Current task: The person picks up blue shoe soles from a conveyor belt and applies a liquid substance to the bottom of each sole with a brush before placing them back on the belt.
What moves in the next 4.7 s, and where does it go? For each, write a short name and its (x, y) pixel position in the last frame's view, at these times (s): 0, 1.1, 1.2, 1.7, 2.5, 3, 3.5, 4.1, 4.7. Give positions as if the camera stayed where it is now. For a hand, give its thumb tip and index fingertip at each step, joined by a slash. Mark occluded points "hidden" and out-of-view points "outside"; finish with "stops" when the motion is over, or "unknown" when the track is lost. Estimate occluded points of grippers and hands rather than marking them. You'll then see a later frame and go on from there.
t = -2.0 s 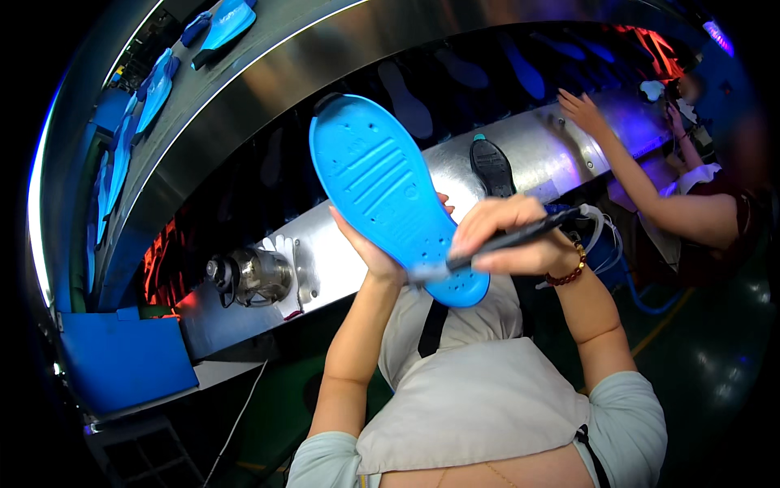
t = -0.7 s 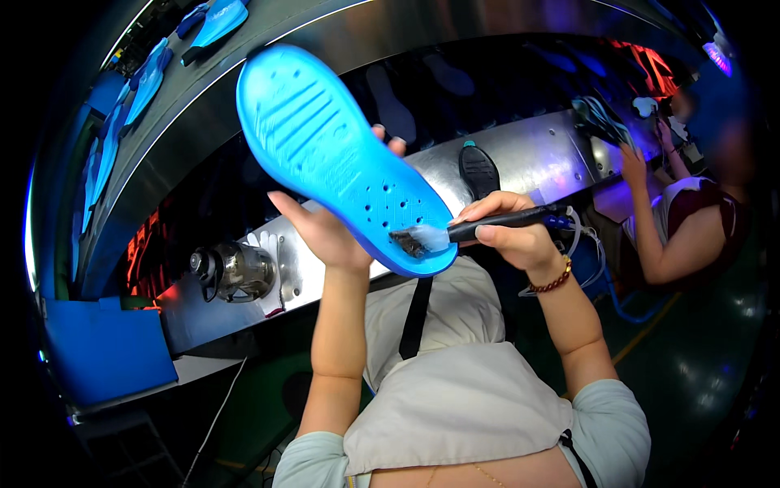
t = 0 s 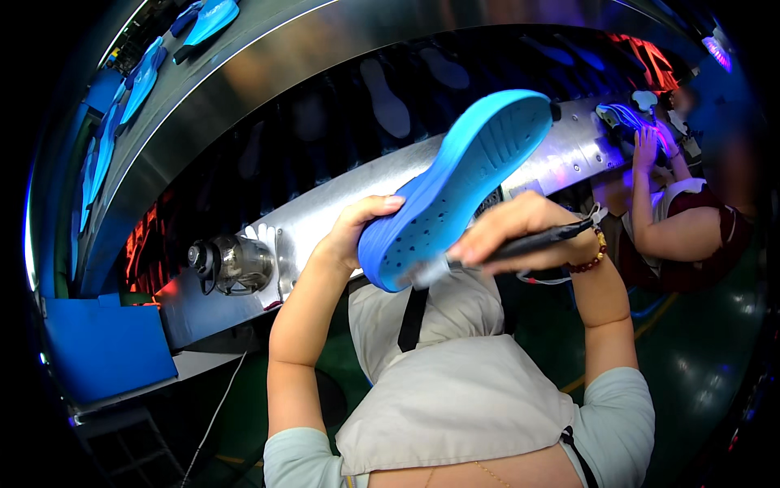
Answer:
black-handled glue brush: (502, 250) (515, 234) (508, 222) (458, 263) (497, 261) (480, 209) (465, 241) (462, 264) (485, 272)
blue shoe sole: (453, 189) (398, 203) (371, 185) (389, 204) (360, 184) (342, 145) (376, 115) (399, 113) (454, 206)
left hand: (388, 202)/(425, 198) (297, 184)/(343, 182) (289, 173)/(347, 164) (332, 184)/(393, 164) (278, 170)/(351, 124) (262, 143)/(344, 95) (326, 170)/(365, 134) (330, 154)/(366, 129) (407, 175)/(431, 191)
right hand: (489, 283)/(472, 274) (503, 251)/(491, 232) (494, 237)/(482, 214) (440, 258)/(432, 242) (477, 273)/(462, 256) (478, 217)/(465, 199) (443, 254)/(438, 234) (450, 270)/(438, 255) (477, 274)/(459, 271)

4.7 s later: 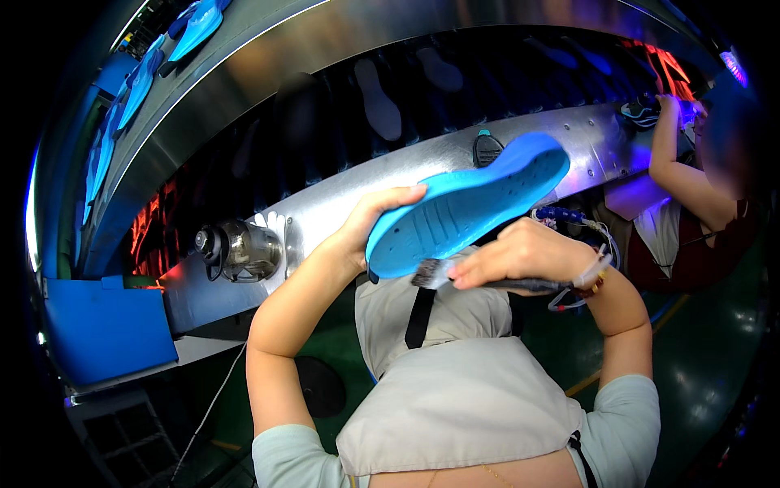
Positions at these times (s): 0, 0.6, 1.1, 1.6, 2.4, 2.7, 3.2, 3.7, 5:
black-handled glue brush: (494, 281) (528, 230) (520, 141) (520, 205) (539, 191) (554, 190) (535, 177) (452, 174) (484, 213)
blue shoe sole: (466, 207) (438, 214) (435, 182) (344, 23) outside stops
blue shoe sole: hidden hidden hidden outside outside outside (422, 215) (441, 210) (385, 176)
left hand: (420, 178)/(443, 193) (398, 192)/(410, 201) (392, 172)/(431, 178) (264, 48)/(331, 17) outside outside (398, 223)/(446, 205) (383, 196)/(442, 184) (317, 183)/(408, 146)
right hand: (485, 282)/(468, 279) (511, 244)/(493, 232) (506, 143)/(499, 136) (538, 199)/(517, 197) (536, 196)/(532, 176) (555, 191)/(551, 177) (538, 179)/(530, 163) (436, 175)/(434, 162) (469, 234)/(453, 216)

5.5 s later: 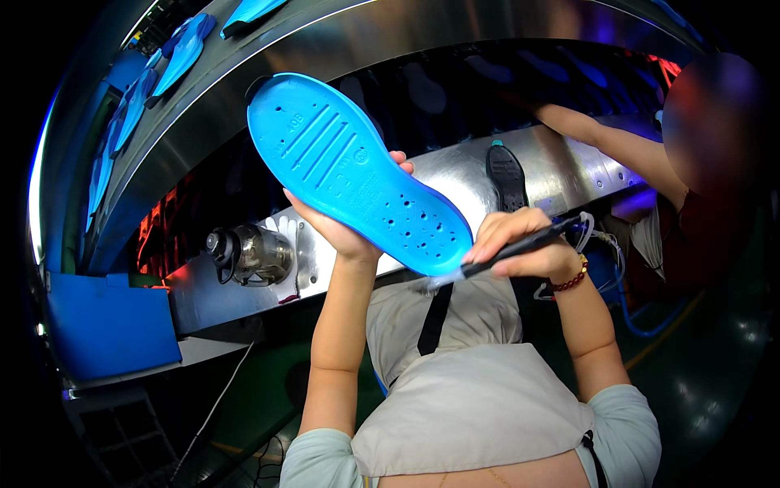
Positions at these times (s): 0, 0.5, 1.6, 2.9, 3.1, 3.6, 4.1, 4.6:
black-handled glue brush: (502, 254) (493, 227) (534, 277) (495, 329) (484, 249) (513, 266) (499, 241) (475, 296)
blue shoe sole: (353, 177) (364, 142) (474, 235) (415, 228) (430, 231) (377, 202) (366, 158) (388, 141)
left hand: (283, 193)/(364, 135) (313, 193)/(389, 137) (415, 219)/(444, 225) (353, 194)/(423, 176) (353, 193)/(434, 169) (291, 189)/(366, 139) (292, 202)/(374, 140) (320, 195)/(386, 149)
right hand: (487, 269)/(475, 252) (494, 235)/(480, 218) (522, 290)/(506, 283) (477, 316)/(475, 312) (475, 257)/(469, 241) (495, 303)/(486, 285) (506, 252)/(491, 230) (468, 300)/(460, 281)

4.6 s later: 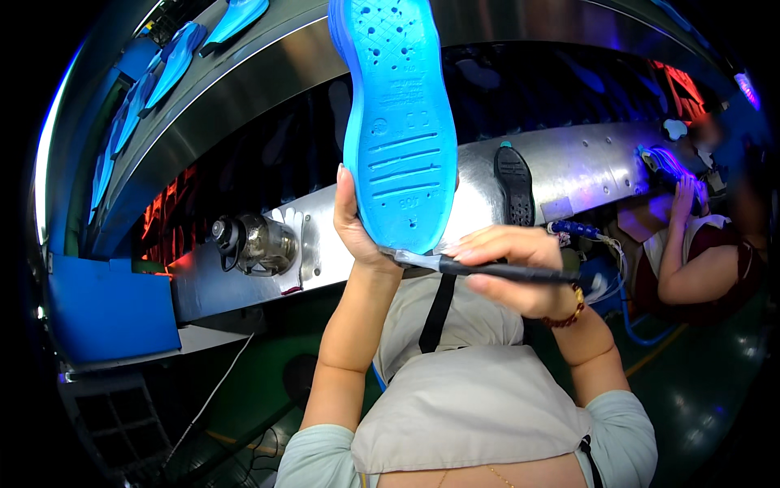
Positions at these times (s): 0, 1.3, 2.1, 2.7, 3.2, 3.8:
black-handled glue brush: (481, 268) (547, 271) (546, 168) (573, 224) (557, 219) (543, 215)
blue shoe sole: (399, 120) (468, 225) (459, 202) outside outside outside
left hand: (331, 168)/(395, 131) (437, 205)/(442, 216) (420, 191)/(458, 197) outside outside outside
right hand: (474, 273)/(466, 253) (528, 273)/(513, 267) (534, 165)/(530, 157) (587, 219)/(573, 216) (569, 216)/(559, 213) (552, 209)/(542, 210)

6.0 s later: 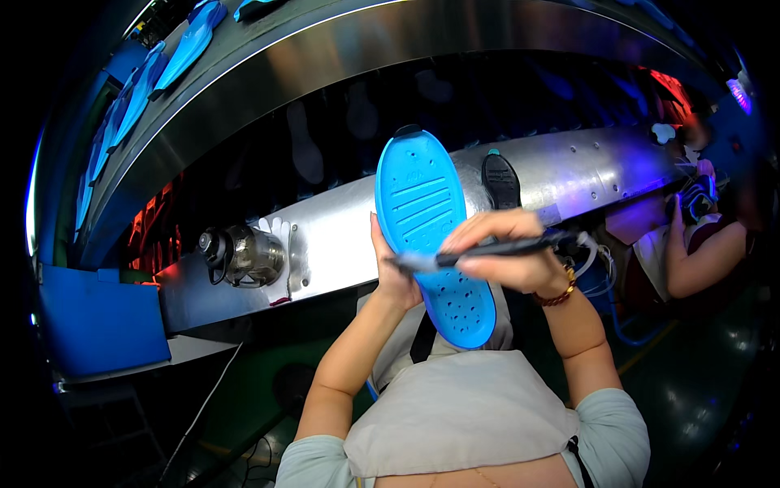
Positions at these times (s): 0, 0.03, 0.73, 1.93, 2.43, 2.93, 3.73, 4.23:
black-handled glue brush: (481, 251) (490, 234) (487, 243) (490, 238) (492, 238) (508, 275) (510, 242) (504, 251)
blue shoe sole: (433, 238) (433, 238) (419, 218) (404, 194) (414, 192) (394, 190) (376, 162) (483, 165)
left hand: (367, 214)/(436, 197) (368, 213)/(438, 197) (349, 209)/(420, 181) (331, 194)/(418, 164) (341, 190)/(425, 163) (318, 190)/(412, 152) (293, 167)/(382, 117) (392, 203)/(440, 186)
right hand: (467, 255)/(457, 235) (474, 248)/(465, 230) (472, 257)/(462, 237) (480, 246)/(476, 232) (479, 251)/(474, 236) (500, 293)/(489, 274) (511, 248)/(500, 236) (494, 271)/(483, 249)

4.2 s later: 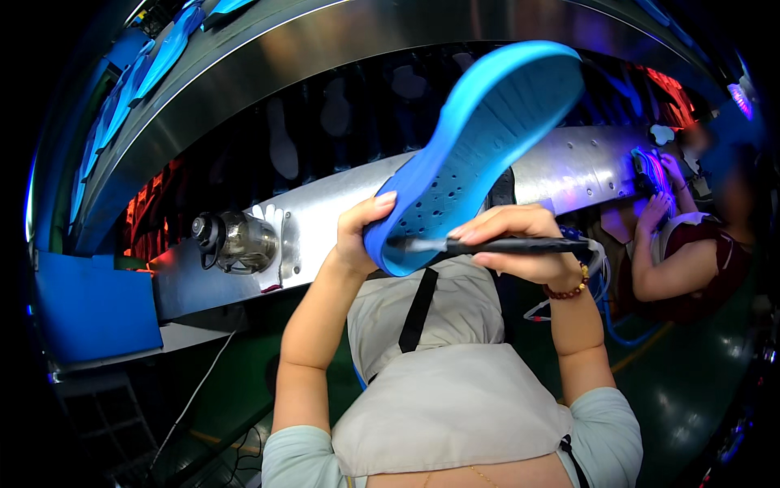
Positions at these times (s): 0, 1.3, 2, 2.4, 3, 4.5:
black-handled glue brush: (487, 245) (519, 246) (460, 281) (464, 263) (490, 277) (494, 223)
blue shoe sole: (469, 159) (418, 219) (388, 214) (388, 217) (367, 189) (409, 120)
left hand: (378, 194)/(427, 178) (321, 219)/(370, 212) (318, 189)/(381, 166) (310, 191)/(384, 155) (272, 175)/(343, 130) (350, 150)/(387, 128)
right hand: (477, 264)/(467, 242) (507, 263)/(496, 248) (448, 275)/(443, 269) (448, 271)/(440, 260) (480, 292)/(467, 278) (488, 241)/(482, 217)

